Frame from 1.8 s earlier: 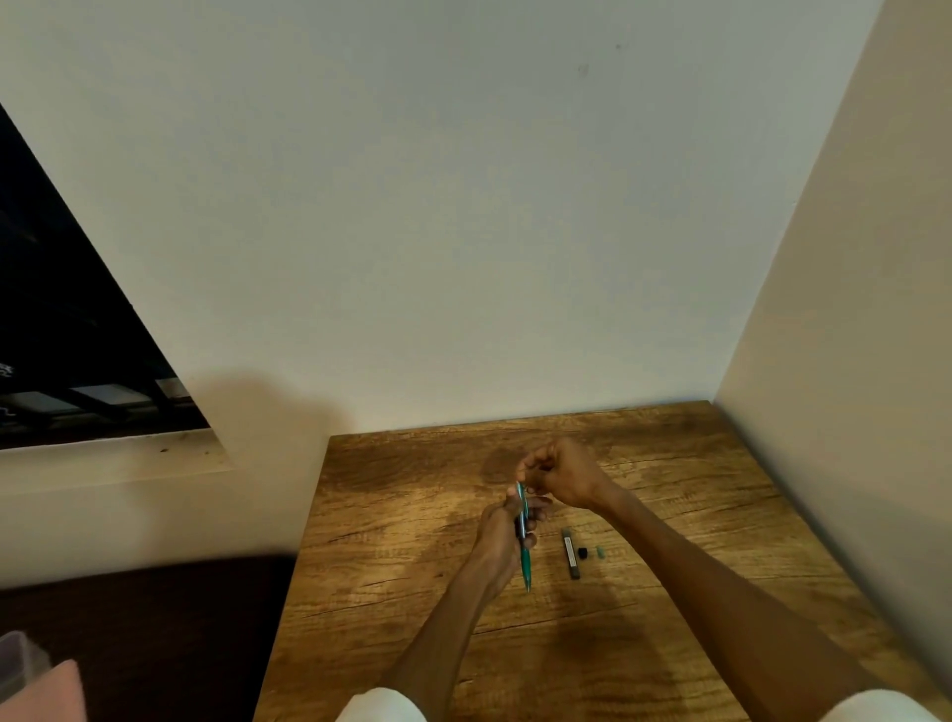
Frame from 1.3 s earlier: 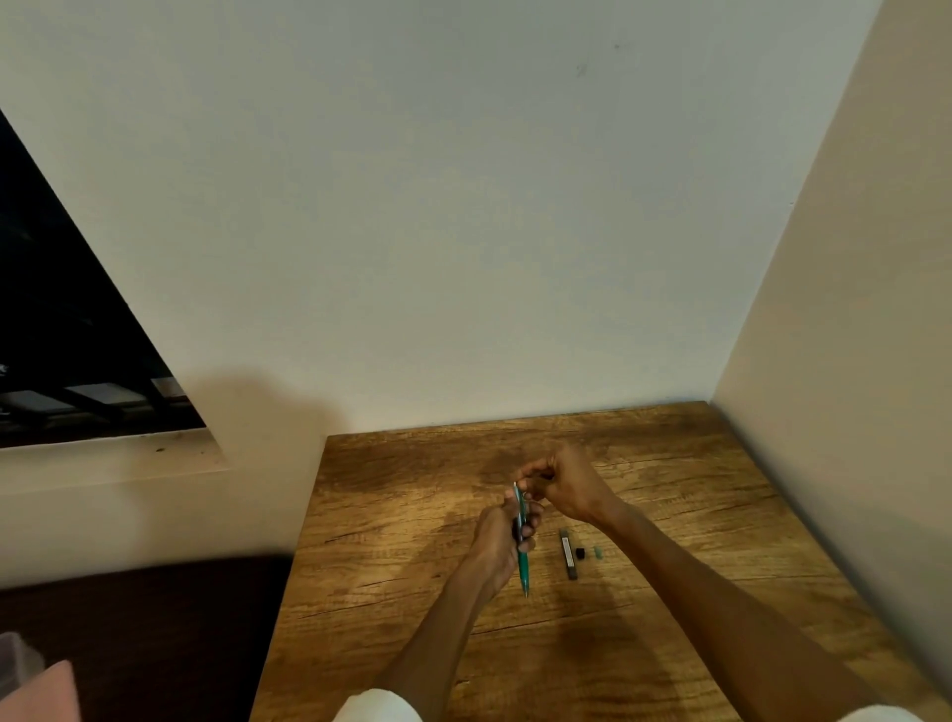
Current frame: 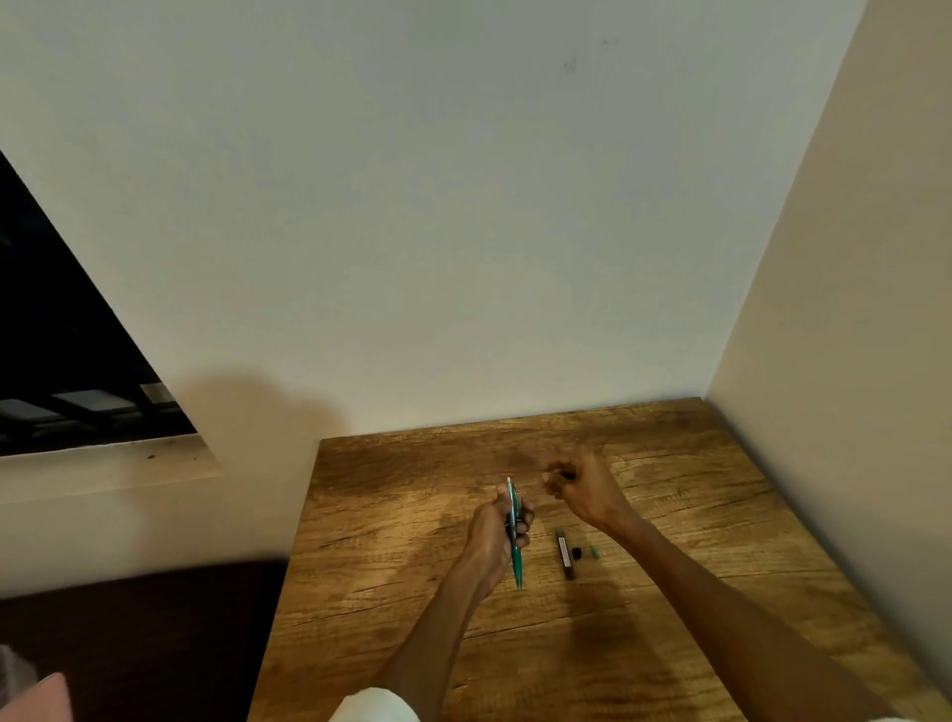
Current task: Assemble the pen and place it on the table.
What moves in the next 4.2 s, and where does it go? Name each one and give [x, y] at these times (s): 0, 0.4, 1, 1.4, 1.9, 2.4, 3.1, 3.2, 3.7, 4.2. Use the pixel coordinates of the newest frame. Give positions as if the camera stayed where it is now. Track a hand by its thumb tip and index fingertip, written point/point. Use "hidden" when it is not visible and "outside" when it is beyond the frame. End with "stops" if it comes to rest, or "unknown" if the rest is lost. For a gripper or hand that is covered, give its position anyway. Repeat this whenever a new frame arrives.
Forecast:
right hand: [549, 479]/[541, 473] [606, 542]/[601, 535] [600, 549]/[594, 541] [577, 504]/[573, 512] [513, 475]/[501, 469] [507, 469]/[501, 467] [512, 469]/[508, 469] [513, 470]/[508, 471] [516, 476]/[512, 479] [515, 464]/[513, 454]

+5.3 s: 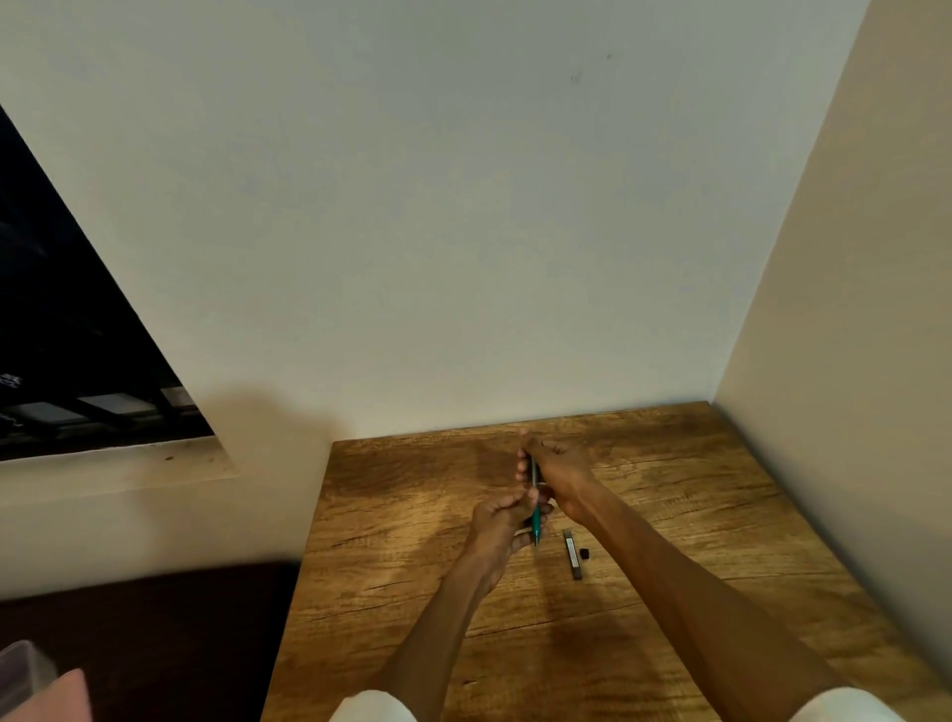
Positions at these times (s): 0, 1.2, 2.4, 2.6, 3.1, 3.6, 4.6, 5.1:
teal mechanical pencil: [535, 496] [547, 484] [547, 476] [547, 478] [547, 476] stops
left hand: [536, 494]/[549, 498] [518, 455]/[534, 453] [520, 449]/[539, 445] [521, 450]/[540, 446] [520, 449]/[539, 444] [521, 452]/[536, 447] [531, 457]/[533, 449] [529, 459]/[532, 450]
right hand: [519, 432]/[515, 457] [547, 425]/[543, 462] [543, 422]/[550, 453] [543, 420]/[550, 453] [543, 419]/[549, 454] [546, 409]/[555, 445] stops

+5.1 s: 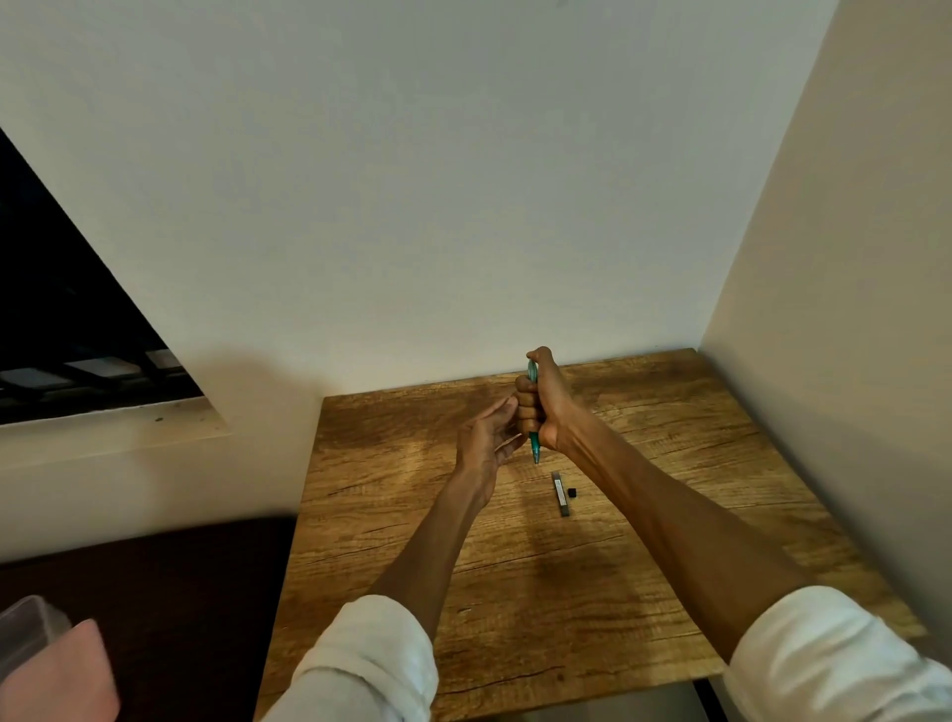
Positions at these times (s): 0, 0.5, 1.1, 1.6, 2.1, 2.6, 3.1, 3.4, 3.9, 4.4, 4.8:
teal mechanical pencil: [534, 412] [536, 413] [533, 411] [532, 416] [531, 415] [532, 414] [527, 414] [523, 416] [522, 425] [517, 484] [525, 508]
left hand: [517, 402]/[520, 394] [520, 403]/[523, 395] [518, 403]/[521, 394] [517, 404]/[519, 396] [516, 405]/[518, 398] [517, 404]/[518, 397] [511, 408]/[514, 400] [507, 415]/[516, 412] [522, 454]/[522, 431] [494, 467]/[494, 454] [491, 467]/[491, 457]
right hand: [529, 359]/[539, 386] [528, 358]/[540, 387] [527, 356]/[538, 388] [528, 361]/[538, 389] [525, 361]/[535, 391] [525, 360]/[535, 389] [524, 359]/[522, 393] [522, 368]/[515, 391] [519, 376]/[508, 393] [506, 446]/[505, 456] [506, 469]/[510, 476]

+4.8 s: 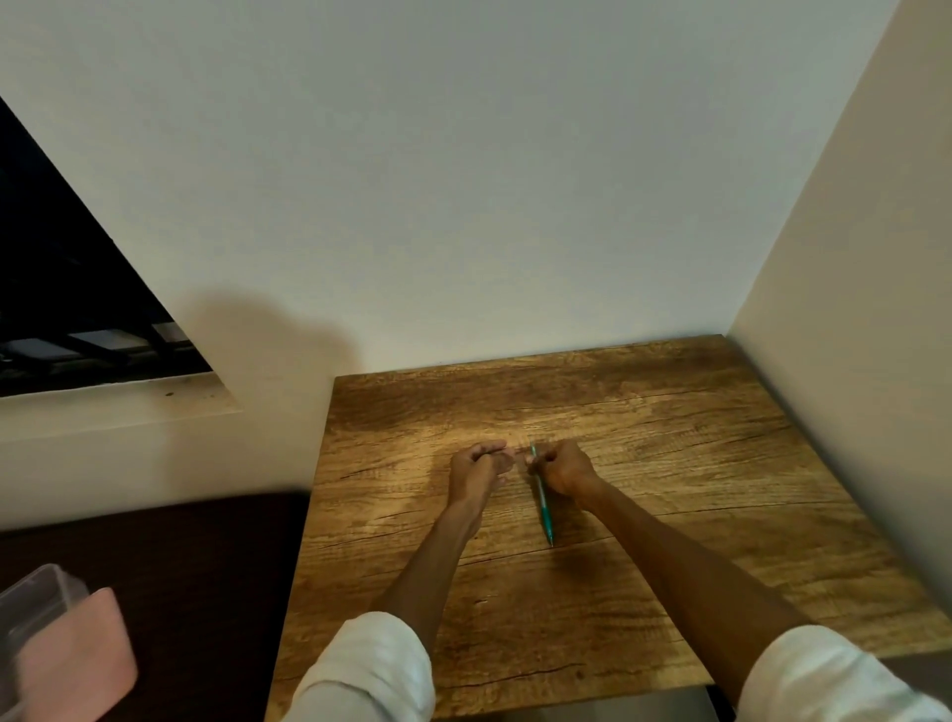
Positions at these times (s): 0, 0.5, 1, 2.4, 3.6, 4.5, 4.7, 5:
teal mechanical pencil: [543, 499] [540, 499] [546, 500] [557, 513] stops
slim pencil lead case: [586, 493] [586, 493] [586, 493] [586, 493] [586, 493] [584, 487] [581, 474] [579, 464]
left hand: [509, 457]/[510, 447] [515, 452]/[515, 442] [517, 449]/[515, 441] [531, 449]/[533, 443] [523, 447]/[525, 441] [559, 468]/[566, 462] [558, 460]/[573, 465] [563, 448]/[572, 452]
right hand: [524, 458]/[528, 465] [530, 468]/[537, 473] [536, 468]/[549, 471] [591, 487]/[584, 479] [565, 471]/[577, 474] [572, 473]/[584, 483] [565, 460]/[575, 473] [569, 451]/[572, 464]

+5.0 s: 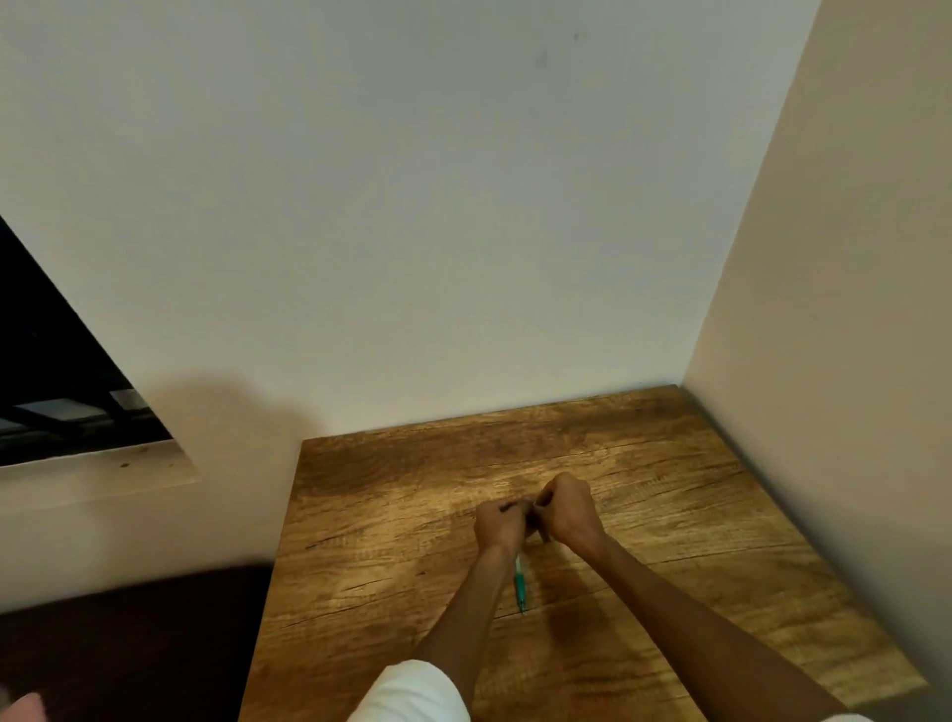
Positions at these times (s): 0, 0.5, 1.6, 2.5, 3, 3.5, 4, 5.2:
slim pencil lead case: [540, 523] [532, 520] [531, 521] [532, 525] [532, 531] [530, 529] [535, 532] [551, 567]
left hand: [530, 504]/[539, 508] [523, 500]/[527, 506] [527, 501]/[531, 501] [530, 505]/[537, 507] [534, 511]/[535, 509] [526, 512]/[533, 510] [531, 518]/[541, 517] [490, 518]/[492, 524]
right hand: [537, 508]/[540, 520] [543, 500]/[545, 502] [536, 484]/[527, 484] [547, 494]/[540, 494] [543, 498]/[535, 497] [536, 499]/[529, 499] [536, 503]/[524, 499] [544, 515]/[541, 518]

